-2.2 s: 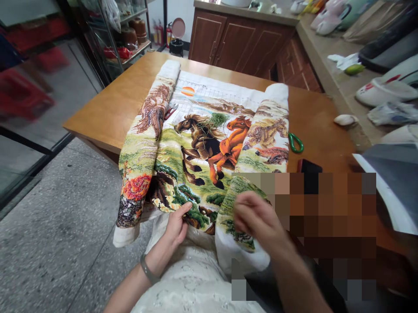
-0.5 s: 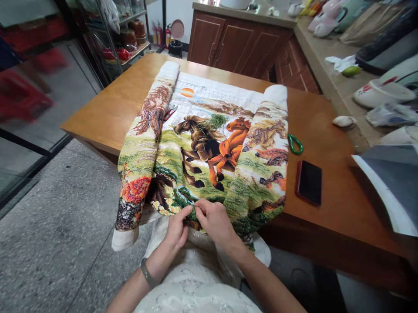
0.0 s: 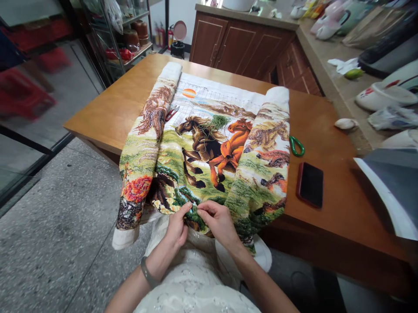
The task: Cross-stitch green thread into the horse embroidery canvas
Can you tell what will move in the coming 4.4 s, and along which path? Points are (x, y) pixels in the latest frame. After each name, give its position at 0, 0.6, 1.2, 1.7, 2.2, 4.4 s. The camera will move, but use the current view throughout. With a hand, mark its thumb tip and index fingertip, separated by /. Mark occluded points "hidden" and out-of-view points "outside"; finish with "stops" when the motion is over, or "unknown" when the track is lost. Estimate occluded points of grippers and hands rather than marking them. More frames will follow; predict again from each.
needle with green thread: (197, 209) (195, 207) (211, 203) (229, 199) (197, 207) (279, 204)

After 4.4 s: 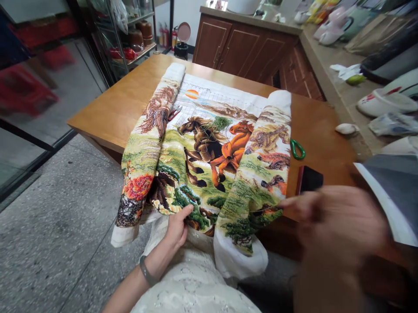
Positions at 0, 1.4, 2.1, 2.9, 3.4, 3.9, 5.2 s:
needle with green thread: (280, 205) (196, 200) (195, 200) (194, 201) (189, 203) (259, 176) (195, 200)
right hand: (301, 183)/(291, 194) (198, 192)/(196, 202) (193, 193)/(194, 203) (191, 197)/(193, 205) (197, 207)/(196, 217) (259, 174)/(250, 179) (198, 192)/(196, 202)

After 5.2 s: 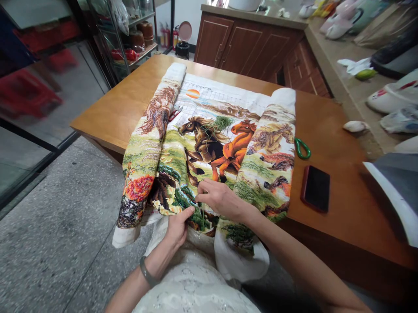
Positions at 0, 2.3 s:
left hand: (196, 206)/(185, 195) (194, 208)/(187, 203)
right hand: (199, 193)/(198, 203) (202, 203)/(203, 211)

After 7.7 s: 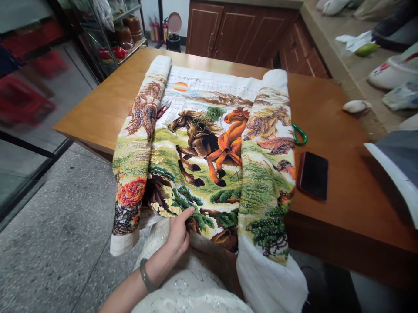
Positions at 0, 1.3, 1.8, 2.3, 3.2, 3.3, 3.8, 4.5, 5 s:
needle with green thread: hidden hidden hidden (298, 220) (263, 197) (223, 197) (210, 200) (197, 204) (196, 202)
left hand: (193, 208)/(188, 203) (194, 207)/(188, 203) (193, 207)/(188, 203) (190, 203)/(186, 197) (194, 204)/(186, 196) (193, 204)/(186, 196) (194, 204)/(186, 195) (193, 204)/(188, 201) (193, 205)/(188, 201)

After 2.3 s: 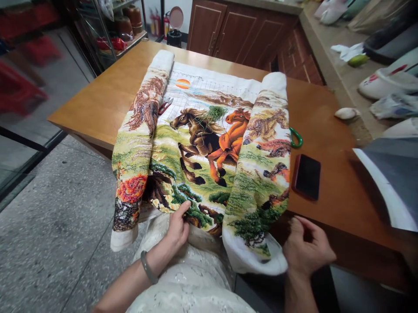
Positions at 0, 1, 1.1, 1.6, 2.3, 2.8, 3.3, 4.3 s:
needle with green thread: (292, 218) (261, 196) (223, 196) (209, 198) (195, 202) (195, 200) (194, 198) (192, 198)
right hand: (283, 208)/(280, 215) (278, 175)/(282, 190) (217, 193)/(227, 200) unknown

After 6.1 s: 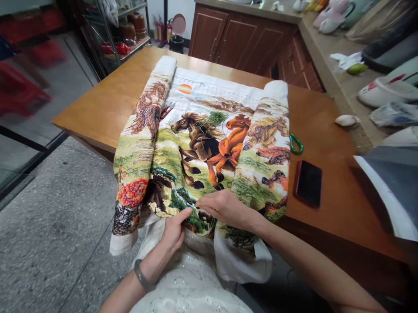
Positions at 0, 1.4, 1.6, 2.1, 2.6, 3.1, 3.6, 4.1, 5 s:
right hand: (200, 204)/(201, 211) (193, 204)/(198, 199) (193, 204)/(197, 201) (193, 202)/(196, 201) (193, 204)/(196, 201) (189, 204)/(192, 207) (185, 200)/(188, 200) stops

